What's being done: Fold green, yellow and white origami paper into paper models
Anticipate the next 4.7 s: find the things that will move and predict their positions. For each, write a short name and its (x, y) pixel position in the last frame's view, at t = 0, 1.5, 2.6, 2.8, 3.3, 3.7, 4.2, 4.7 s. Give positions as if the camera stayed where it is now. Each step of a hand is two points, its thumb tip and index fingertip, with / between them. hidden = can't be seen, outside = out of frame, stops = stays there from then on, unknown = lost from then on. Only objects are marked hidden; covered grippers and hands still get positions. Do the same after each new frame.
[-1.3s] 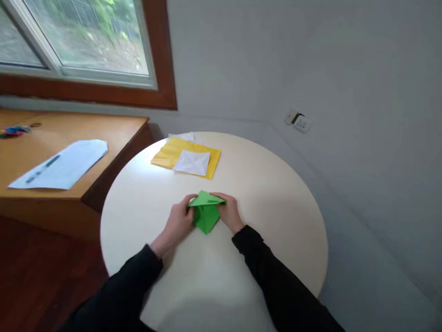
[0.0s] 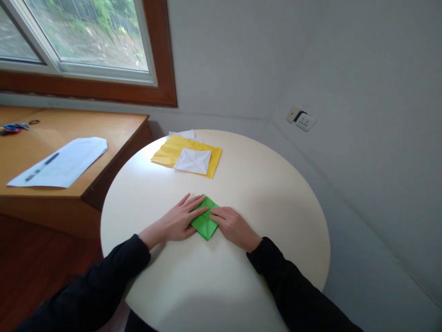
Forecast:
green origami paper: (206, 219) (206, 220) (204, 211) (204, 209) (208, 206) (211, 198) (201, 190) (203, 191)
left hand: (197, 226)/(209, 209) (195, 217)/(207, 211) (191, 217)/(201, 211) (193, 201)/(198, 198) (195, 201)/(198, 201) (197, 196)/(196, 194) (203, 193)/(202, 200) (206, 199)/(203, 205)
right hand: (216, 220)/(207, 220) (212, 210)/(205, 208) (213, 219)/(208, 212) (215, 204)/(213, 207) (223, 204)/(218, 202) (222, 199)/(221, 193) (211, 210)/(205, 204) (208, 209)/(213, 207)

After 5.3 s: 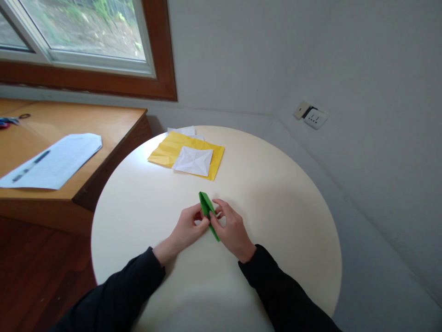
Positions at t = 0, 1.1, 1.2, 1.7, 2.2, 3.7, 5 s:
left hand: (209, 218)/(211, 218) (199, 213)/(209, 196) (199, 212)/(209, 197) (207, 214)/(211, 200) (201, 201)/(209, 213) (204, 215)/(204, 220) (210, 214)/(213, 203)
right hand: (213, 214)/(210, 202) (218, 212)/(213, 207) (215, 217)/(212, 208) (217, 212)/(214, 208) (220, 206)/(218, 213) (223, 206)/(224, 213) (215, 209)/(213, 207)

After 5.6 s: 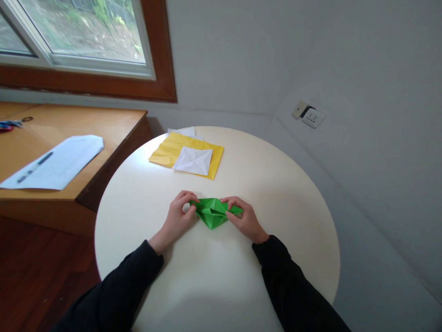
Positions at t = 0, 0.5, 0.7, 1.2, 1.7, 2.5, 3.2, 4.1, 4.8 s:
green origami paper: (213, 212) (215, 209) (216, 208) (223, 209) (275, 182) stops
yellow origami paper: (184, 151) (184, 151) (184, 151) (184, 151) (184, 151) (184, 151) (193, 145) (249, 161) (211, 227)
white creased paper square: (193, 160) (193, 160) (193, 160) (193, 160) (193, 160) (193, 160) (193, 157) (184, 170) (181, 170)
left hand: (193, 204)/(200, 205) (188, 204)/(196, 203) (188, 204)/(196, 202) (196, 206)/(202, 200) (191, 204)/(199, 200) (194, 181)/(192, 168) (195, 175)/(193, 167) (180, 172)/(181, 166) (175, 228)/(184, 215)
right hand: (228, 212)/(230, 212) (240, 214)/(232, 211) (242, 215)/(232, 211) (243, 208)/(238, 209) (283, 190)/(282, 190) (223, 165)/(225, 161) (219, 153)/(216, 147) (298, 146)/(286, 138) (215, 285)/(200, 285)

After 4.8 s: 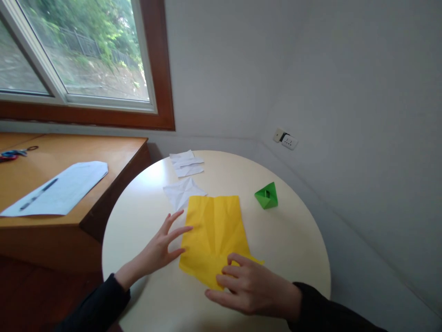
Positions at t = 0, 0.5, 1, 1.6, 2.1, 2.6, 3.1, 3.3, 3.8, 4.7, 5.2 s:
yellow origami paper: (215, 239) (211, 249) (221, 241) (219, 234) (219, 235) (218, 234) (219, 234) (218, 231) (218, 223) stops
left hand: (181, 244)/(189, 230) (185, 268)/(196, 264) (177, 264)/(202, 254) (195, 251)/(203, 238) (199, 259)/(214, 256) (200, 269)/(213, 250) (204, 276)/(212, 252) (202, 267)/(212, 251) (203, 241)/(207, 231) (220, 259)/(221, 236) (215, 257)/(222, 251)
right hand: (222, 289)/(209, 292) (256, 273)/(237, 262) (259, 273)/(243, 265) (242, 251)/(239, 245) (239, 268)/(232, 251) (238, 263)/(231, 250) (237, 265)/(231, 251) (238, 258)/(231, 250) (239, 244)/(233, 232) (235, 258)/(227, 240) (232, 244)/(233, 246)

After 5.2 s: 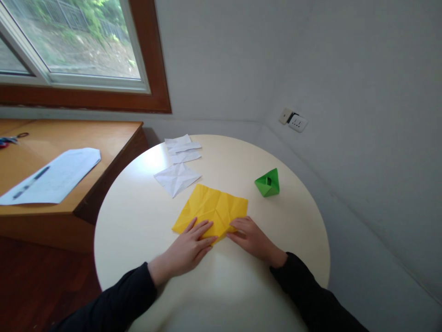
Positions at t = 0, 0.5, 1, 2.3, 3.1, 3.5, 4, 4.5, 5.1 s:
yellow origami paper: (212, 213) (218, 212) (224, 258) (214, 273) (215, 273) (222, 263) (226, 254) (232, 232) (226, 232)
left hand: (209, 247)/(218, 240) (210, 250)/(219, 237) (205, 249)/(209, 249) (194, 253)/(205, 239) (195, 254)/(209, 241) (188, 255)/(208, 237) (197, 247)/(209, 238) (206, 224)/(209, 223) (204, 224)/(203, 227)
right hand: (228, 233)/(228, 235) (225, 234)/(218, 222) (210, 216)/(204, 206) (205, 243)/(202, 245) (224, 238)/(209, 233) (216, 255)/(203, 242) (219, 244)/(205, 237) (234, 215)/(224, 212) (224, 214)/(219, 205)

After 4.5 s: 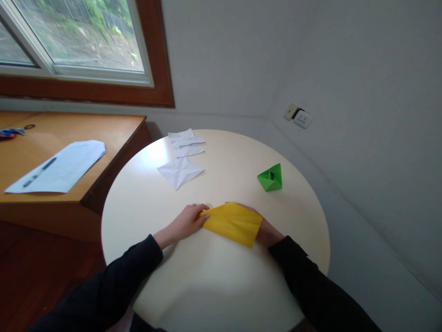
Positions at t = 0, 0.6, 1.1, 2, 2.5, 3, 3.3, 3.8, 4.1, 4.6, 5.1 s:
yellow origami paper: (233, 223) (227, 224) (228, 217) (230, 216) (228, 205) (225, 210) (224, 207) (222, 203) (222, 202) (222, 200) (212, 199)
left hand: (208, 216)/(211, 215) (206, 216)/(206, 218) (198, 217)/(205, 220) (202, 225)/(209, 218) (201, 216)/(208, 213) (203, 219)/(203, 224) (196, 218)/(198, 221) (194, 215)/(203, 206) (195, 214)/(204, 208) (200, 216)/(205, 218) (199, 211)/(199, 214)
right hand: (236, 207)/(226, 204) (226, 206)/(222, 197) (213, 221)/(212, 223) (219, 230)/(211, 219) (223, 215)/(213, 206) (212, 233)/(204, 224) (212, 227)/(206, 223) (208, 223)/(206, 220) (209, 221)/(203, 214) (208, 215)/(207, 216) (212, 191)/(208, 183)

